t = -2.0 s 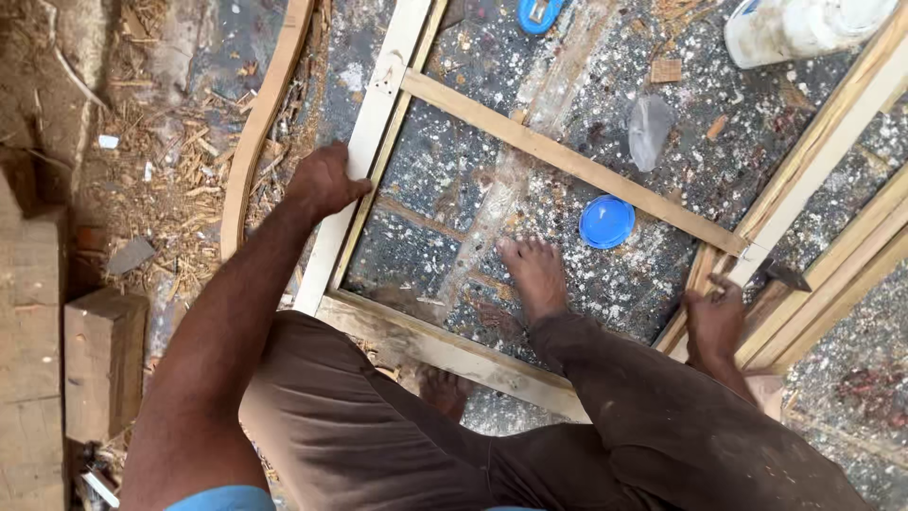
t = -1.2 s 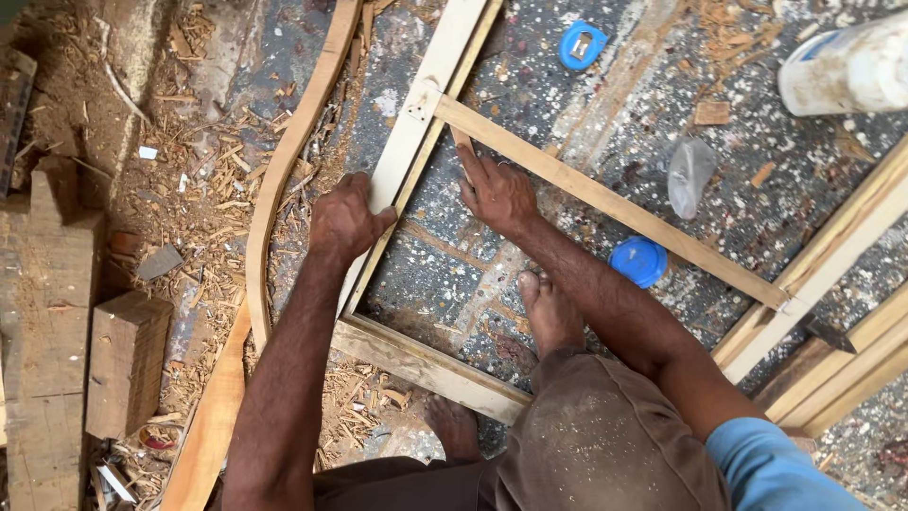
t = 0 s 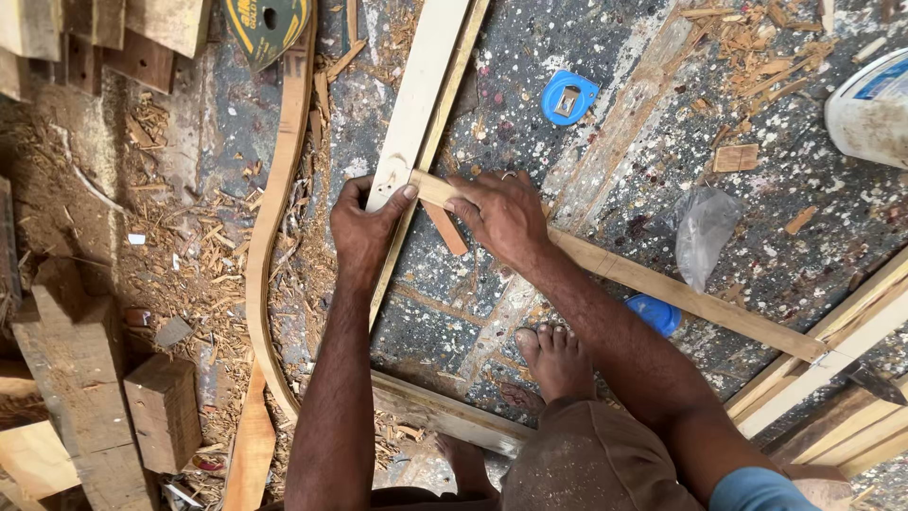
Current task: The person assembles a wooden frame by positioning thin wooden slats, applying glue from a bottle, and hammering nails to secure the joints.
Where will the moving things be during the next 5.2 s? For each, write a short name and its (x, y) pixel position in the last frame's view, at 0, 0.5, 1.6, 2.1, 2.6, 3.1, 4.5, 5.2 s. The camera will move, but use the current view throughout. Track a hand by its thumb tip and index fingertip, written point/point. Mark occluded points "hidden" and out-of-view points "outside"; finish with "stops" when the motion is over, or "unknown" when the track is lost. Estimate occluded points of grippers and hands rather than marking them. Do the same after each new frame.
hammer with wooden handle: (848, 402) (848, 402) (848, 402) (848, 402) outside (515, 198) (539, 178) (564, 178)
blue tape measure: (569, 98) (569, 98) (569, 98) (569, 98) (569, 98) (569, 98) (569, 98) (600, 103)
thin wooden cross slat: (616, 267) (617, 268) (611, 284) (635, 298) stops
left hand: (412, 189)/(380, 184) (408, 192)/(377, 185) (417, 209)/(393, 190) (433, 216)/(387, 213) (433, 209)/(403, 190) (427, 214)/(392, 200) (425, 206)/(394, 195) (448, 227)/(391, 193)
right hand: (453, 207)/(455, 180) (445, 209)/(450, 179) (508, 267)/(522, 261) (827, 434)/(867, 430) (852, 377)/(893, 375) (521, 231)/(517, 183) (548, 219)/(547, 171) (594, 152)/(599, 88)

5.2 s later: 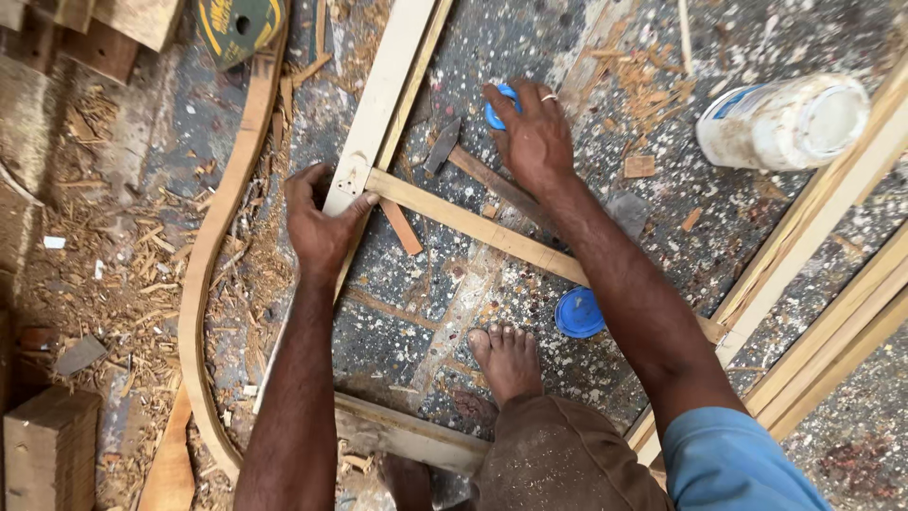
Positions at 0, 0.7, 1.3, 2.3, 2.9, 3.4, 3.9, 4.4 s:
hammer with wooden handle: (482, 173) (482, 173) (482, 173) (482, 173) (482, 173) (482, 173) (482, 173) (460, 177)
blue tape measure: (501, 106) (419, 300) (337, 344) (332, 323) (329, 312) stops
left hand: (376, 193)/(324, 162) (445, 303)/(408, 273) (349, 342)/(346, 340) (347, 317)/(345, 316) (341, 307)/(336, 307) (332, 303)/(331, 302) stops
right hand: (496, 135)/(494, 81) (428, 297)/(421, 279) (430, 169)/(420, 171) outside outside outside (476, 184)/(485, 147) (468, 190)/(459, 165)

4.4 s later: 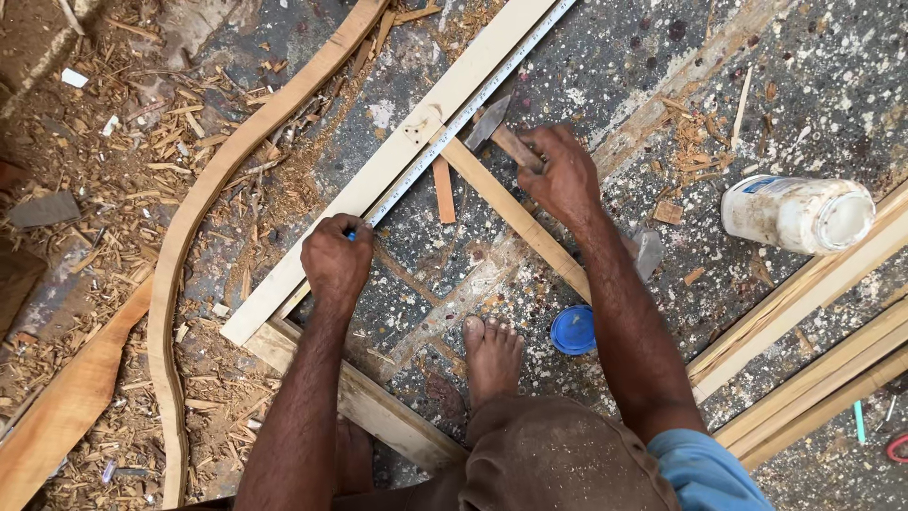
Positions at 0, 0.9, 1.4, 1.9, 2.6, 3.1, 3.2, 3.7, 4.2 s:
hammer with wooden handle: (524, 155) (525, 157) (539, 151) (556, 160) stops
blue tape measure: (349, 236) (349, 236) (351, 238) (364, 282) (393, 301) (418, 313) (418, 311) (415, 300) hidden
clear plastic bag of nails: (647, 254) (647, 254) (647, 254) (662, 259) (683, 265) (733, 275) (724, 271) (702, 265) (699, 262)
left hand: (361, 227)/(360, 229) (362, 228)/(360, 230) (363, 229)/(362, 231) (392, 269)/(386, 260) (422, 294)/(408, 291) (453, 311)/(439, 298) (454, 304)/(442, 290) (443, 283)/(431, 275) (458, 278)/(451, 267)
right hand: (528, 169)/(529, 142) (526, 176)/(527, 146) (539, 169)/(543, 144) (645, 200)/(646, 178) (709, 286)/(707, 272) (765, 293)/(756, 292) (741, 286)/(734, 283) (708, 269)/(712, 266) (696, 279)/(699, 272)

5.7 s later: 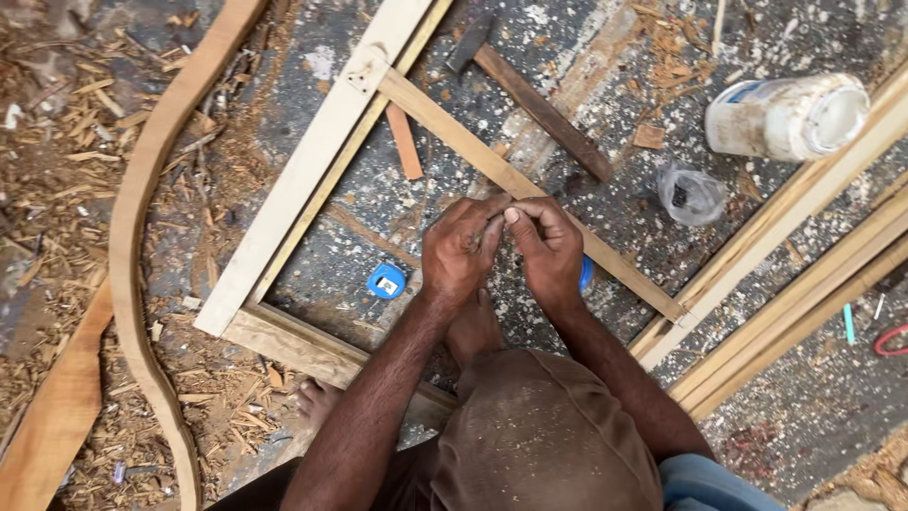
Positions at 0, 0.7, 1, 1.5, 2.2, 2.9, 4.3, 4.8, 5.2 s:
hammer with wooden handle: (526, 98) (524, 109) (560, 123) (594, 156) (488, 152) (447, 139) (444, 155) (450, 136) (457, 144)
small nail: (501, 214) (356, 71) hidden hidden hidden (372, 76) stops
left hand: (501, 218)/(504, 192) (373, 72)/(371, 64) (380, 68)/(378, 67) (378, 69)/(375, 75) (379, 76)/(376, 77) (372, 73)/(362, 53) (366, 84)/(335, 40) (371, 93)/(337, 62) (370, 92)/(338, 62)
right hand: (513, 216)/(509, 208) (520, 143)/(530, 121) (545, 175)/(559, 155) (587, 237)/(604, 210) (451, 206)/(482, 177) (416, 186)/(440, 157) (418, 197)/(445, 169) (418, 184)/(441, 158) (418, 184)/(441, 160)

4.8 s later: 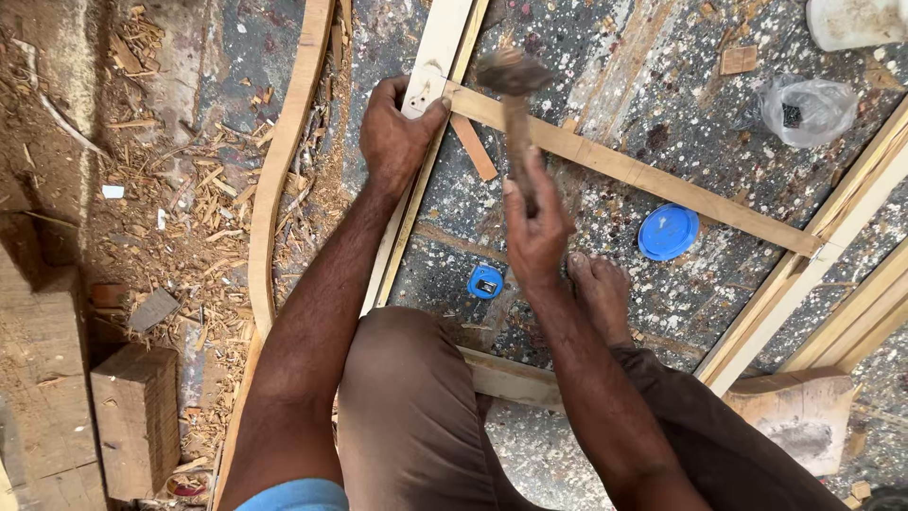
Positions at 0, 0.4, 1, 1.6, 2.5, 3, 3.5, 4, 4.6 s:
hammer with wooden handle: (518, 131) (526, 137) (529, 127) (500, 119) (502, 134) (491, 122) (501, 109) (499, 121) (567, 157)
right hand: (509, 188)/(529, 157) (511, 188)/(530, 159) (507, 183)/(529, 153) (496, 182)/(512, 151) (503, 176)/(516, 150) (500, 175)/(503, 145) (518, 177)/(522, 141) (511, 169)/(515, 137) (620, 200)/(604, 138)

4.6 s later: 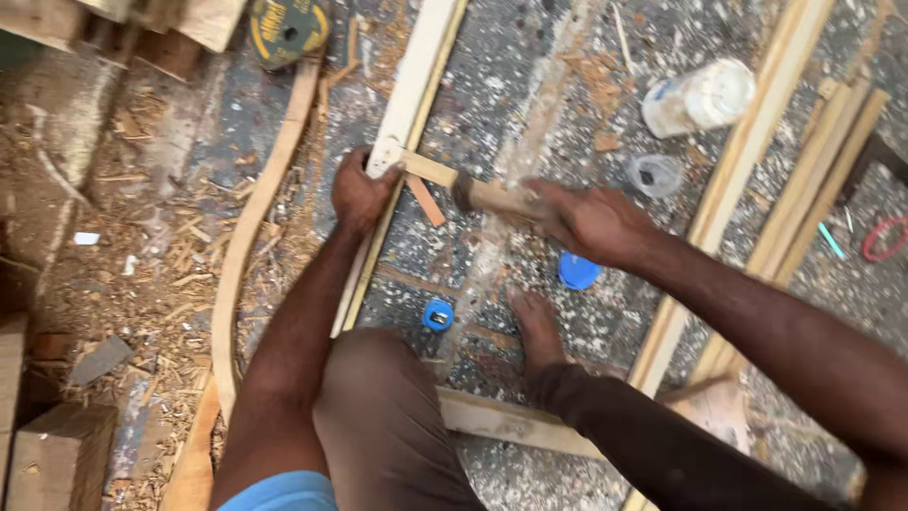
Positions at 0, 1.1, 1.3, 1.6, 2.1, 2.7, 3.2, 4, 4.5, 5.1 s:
hammer with wooden handle: (508, 202) (541, 296) (541, 296) (541, 296) (541, 296) (541, 296) (541, 296) (531, 297) (517, 290) (443, 203)
clear plastic bag of nails: (654, 176) (646, 170) (646, 176) (645, 169) (633, 164) (646, 169) stops
small nail: hidden hidden hidden hidden hidden (480, 221) (442, 196) (385, 158) stops
left hand: (402, 168)/(373, 153) (374, 196)/(370, 188) (376, 200)/(374, 192) (375, 204)/(373, 196) (403, 208)/(403, 200) (478, 233)/(475, 219) (400, 203)/(398, 198) (385, 164)/(384, 160) stops
right hand: (552, 231)/(534, 185) (656, 181)/(652, 178) (651, 186)/(656, 185) (651, 187)/(658, 191) (647, 173)/(644, 172) (495, 220)/(493, 221) (507, 257)/(504, 254) (545, 326)/(550, 302) (527, 318)/(528, 297) (446, 239)/(459, 195)

